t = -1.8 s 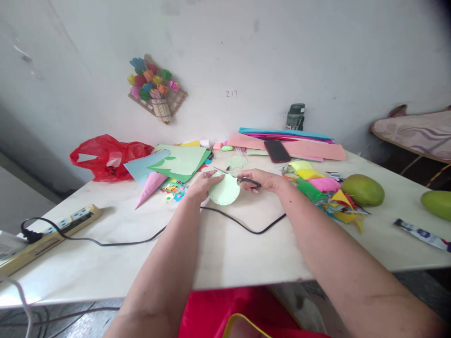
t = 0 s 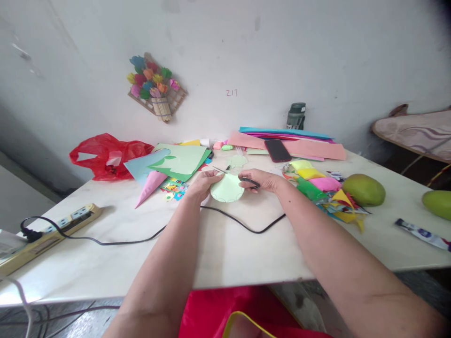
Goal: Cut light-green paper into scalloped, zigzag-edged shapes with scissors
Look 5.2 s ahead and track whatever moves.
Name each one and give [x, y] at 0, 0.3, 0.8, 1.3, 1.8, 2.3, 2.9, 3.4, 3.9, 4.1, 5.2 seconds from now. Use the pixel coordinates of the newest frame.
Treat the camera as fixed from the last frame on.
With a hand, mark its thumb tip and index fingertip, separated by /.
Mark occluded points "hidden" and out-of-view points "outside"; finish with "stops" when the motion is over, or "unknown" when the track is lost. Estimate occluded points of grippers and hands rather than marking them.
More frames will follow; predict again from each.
right hand: [238, 187]/[243, 185] [237, 188]/[242, 185] [237, 189]/[241, 186] [237, 188]/[238, 185] [236, 188]/[235, 185] [235, 186]/[233, 184] [234, 186]/[233, 183] [236, 181]/[237, 183] [237, 182]/[240, 184] [238, 182]/[239, 184] [234, 183]/[234, 185]

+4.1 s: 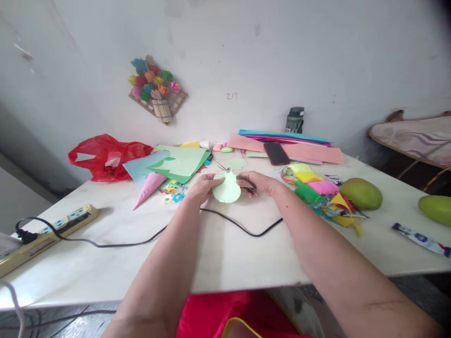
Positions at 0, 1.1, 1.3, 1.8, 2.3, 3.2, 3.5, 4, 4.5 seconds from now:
light-green scalloped paper cutout: [227, 187] [233, 189] [234, 189] [233, 187] [230, 193] [226, 175] [228, 165] [214, 160] [211, 161]
black-handled scissors: [237, 177] [236, 177] [236, 176] [238, 174] [242, 166] [245, 162] [250, 160] [245, 168] [238, 177]
left hand: [225, 180]/[226, 179] [230, 183]/[230, 183] [231, 184]/[231, 184] [230, 183]/[231, 183] [231, 187]/[231, 185] [222, 175]/[222, 172] [223, 173]/[224, 174] [216, 170]/[208, 177] [215, 170]/[208, 175]
right hand: [237, 185]/[238, 186] [233, 186]/[233, 188] [233, 185]/[234, 188] [234, 180]/[237, 186] [235, 179]/[236, 171] [237, 172]/[241, 165] [240, 166]/[246, 159] [237, 168]/[242, 172] [233, 181]/[240, 185]

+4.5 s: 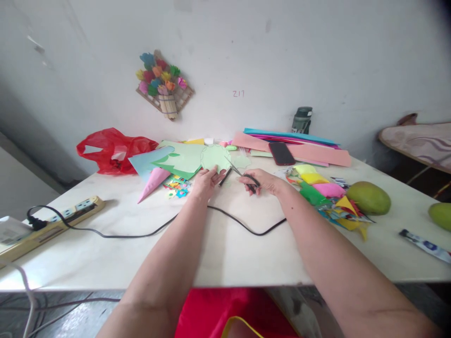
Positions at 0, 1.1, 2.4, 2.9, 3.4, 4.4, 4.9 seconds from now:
light-green scalloped paper cutout: [216, 158] [219, 159] [220, 160] [219, 161] [218, 162] [220, 171] [221, 186]
left hand: [219, 168]/[212, 172] [222, 168]/[216, 171] [222, 169]/[216, 172] [222, 169]/[219, 167] [222, 170]/[220, 166] [210, 162]/[216, 163] [221, 176]/[220, 175]
right hand: [238, 179]/[244, 184] [232, 180]/[241, 184] [231, 180]/[241, 184] [232, 180]/[241, 183] [233, 180]/[238, 181] [244, 179]/[244, 179] [243, 187]/[241, 184]

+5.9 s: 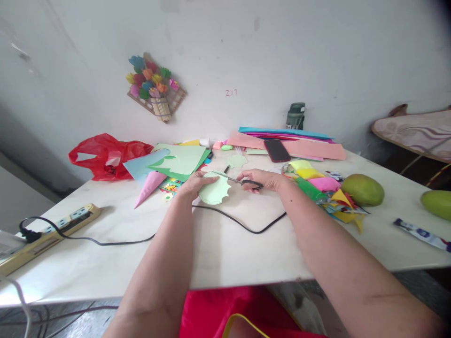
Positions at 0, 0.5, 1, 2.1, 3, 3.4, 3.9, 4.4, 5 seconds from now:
light-green scalloped paper cutout: [214, 190] [214, 190] [214, 190] [217, 191] [219, 187] [220, 187] [222, 185] stops
left hand: [218, 179]/[218, 180] [220, 180]/[220, 181] [220, 180]/[221, 181] [221, 179]/[222, 180] [222, 177]/[223, 177] [224, 176]/[224, 176] [223, 172]/[223, 173] stops
right hand: [241, 189]/[236, 184] [241, 189]/[235, 184] [241, 191]/[234, 185] [239, 190]/[234, 185] [240, 187]/[233, 182] [240, 184]/[232, 180] [236, 182]/[233, 180] stops

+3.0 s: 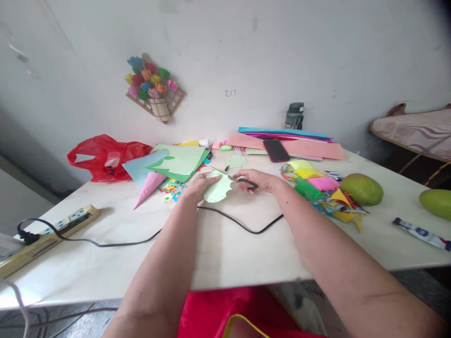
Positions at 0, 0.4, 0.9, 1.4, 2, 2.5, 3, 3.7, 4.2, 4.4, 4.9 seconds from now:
light-green scalloped paper cutout: [218, 188] [220, 187] [222, 186] [223, 185] [225, 185] [225, 185] [226, 185] [226, 185] [226, 189] [228, 194] [222, 177]
black-handled scissors: [235, 179] [235, 179] [236, 177] [236, 177] [236, 175] [236, 176] [236, 176] [235, 175] [243, 164] stops
left hand: [221, 177]/[222, 177] [223, 176]/[223, 176] [222, 173]/[222, 173] [222, 171]/[222, 172] [224, 170]/[224, 171] [224, 171]/[224, 172] [224, 171]/[223, 172] [225, 173]/[225, 172] [228, 180]/[227, 178] [233, 185]/[231, 180] [224, 173]/[223, 171]
right hand: [239, 187]/[232, 182] [239, 185]/[231, 181] [235, 182]/[232, 181] [234, 180]/[233, 180] [232, 182]/[231, 178] [232, 181]/[232, 180] [231, 184]/[231, 180] [228, 183]/[229, 178] [237, 173]/[239, 169] [234, 178]/[236, 171] [233, 174]/[237, 165]

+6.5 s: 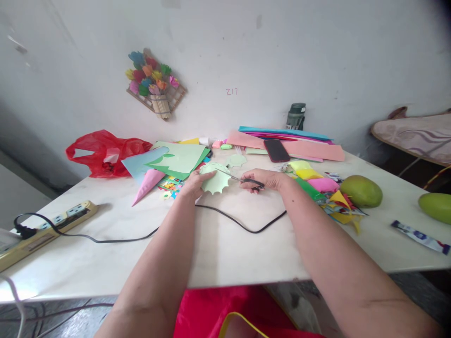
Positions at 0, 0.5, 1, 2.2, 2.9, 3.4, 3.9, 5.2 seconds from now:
light-green scalloped paper cutout: [216, 178] [216, 179] [216, 179] [216, 179] [219, 179] [219, 188] stops
left hand: [216, 173]/[216, 171] [216, 173]/[216, 171] [215, 172]/[215, 169] [215, 170]/[214, 167] [216, 174]/[217, 168] [221, 180]/[222, 180] stops
right hand: [239, 187]/[246, 189] [240, 187]/[245, 190] [241, 188]/[243, 190] [240, 188]/[239, 188] [241, 183]/[240, 182] [242, 189]/[239, 186] stops

